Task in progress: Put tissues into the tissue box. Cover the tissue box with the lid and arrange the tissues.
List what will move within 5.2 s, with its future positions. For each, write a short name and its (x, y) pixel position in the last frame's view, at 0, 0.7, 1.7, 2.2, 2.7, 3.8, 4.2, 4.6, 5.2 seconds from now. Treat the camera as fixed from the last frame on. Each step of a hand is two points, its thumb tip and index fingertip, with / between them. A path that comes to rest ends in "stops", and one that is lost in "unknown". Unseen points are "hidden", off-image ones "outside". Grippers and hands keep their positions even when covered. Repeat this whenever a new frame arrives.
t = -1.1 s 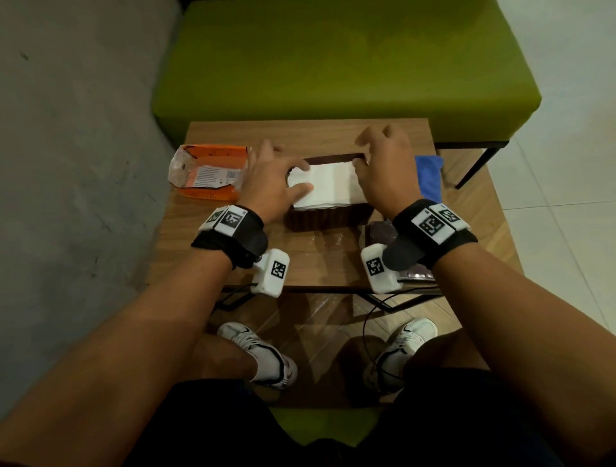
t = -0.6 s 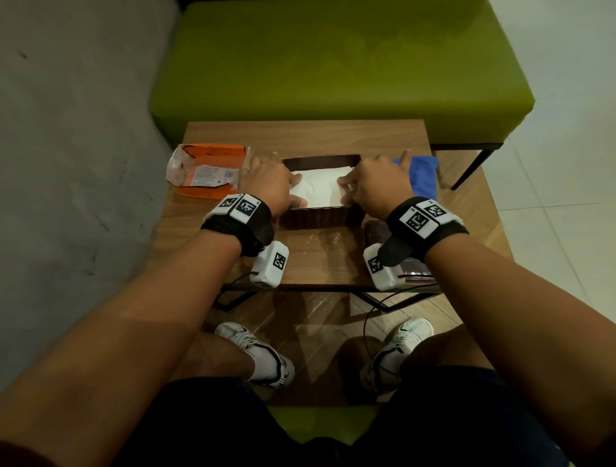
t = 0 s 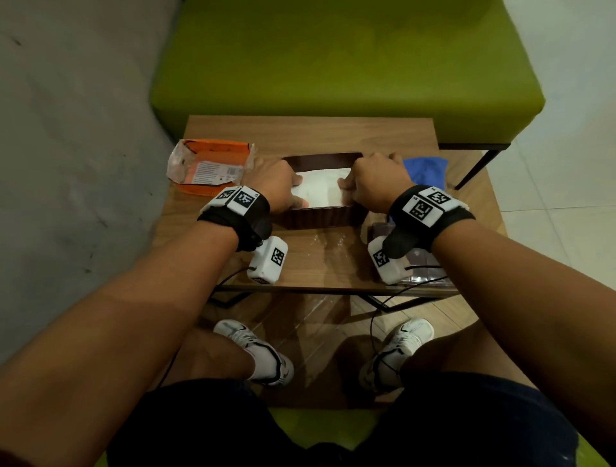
brown woven tissue box: (323, 195) (323, 195) (323, 195) (323, 195) (323, 195) (319, 159) (320, 173) (321, 186) (322, 187)
flat dark brown lid: (410, 253) (410, 253) (408, 257) (404, 220) (326, 175) (320, 171) hidden hidden hidden
stack of white tissues: (322, 188) (322, 189) (324, 185) (324, 185) hidden hidden (326, 145) (321, 172) (314, 172)
left hand: (309, 202)/(297, 178) (303, 209)/(302, 188) (376, 247)/(378, 254) (358, 215)/(355, 208) (284, 174)/(281, 170) (286, 148)/(278, 165) (290, 192)/(274, 183) (302, 218)/(280, 167) (316, 213)/(287, 139)
right hand: (348, 188)/(352, 199) (346, 193)/(338, 192) (440, 246)/(448, 252) (449, 208)/(455, 209) (375, 166)/(370, 162) (366, 149)/(361, 158) (350, 190)/(362, 184) (354, 215)/(358, 185) (323, 172)/(318, 169)

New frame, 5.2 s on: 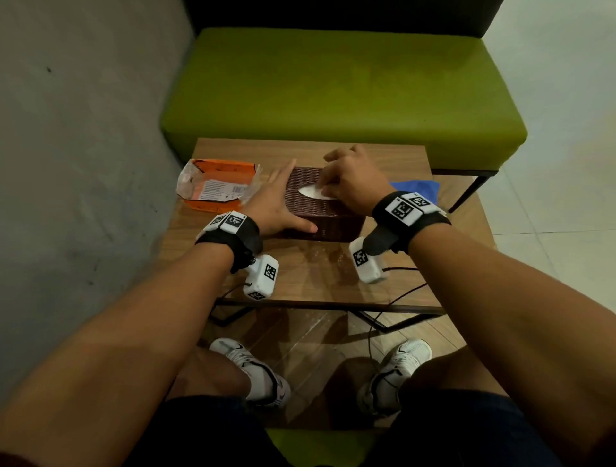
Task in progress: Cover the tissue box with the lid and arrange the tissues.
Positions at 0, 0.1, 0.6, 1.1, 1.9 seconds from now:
right hand: (324, 191)/(320, 188) (324, 191)/(318, 190) (310, 192)/(311, 188) (339, 170)/(328, 170) (342, 163)/(330, 159)

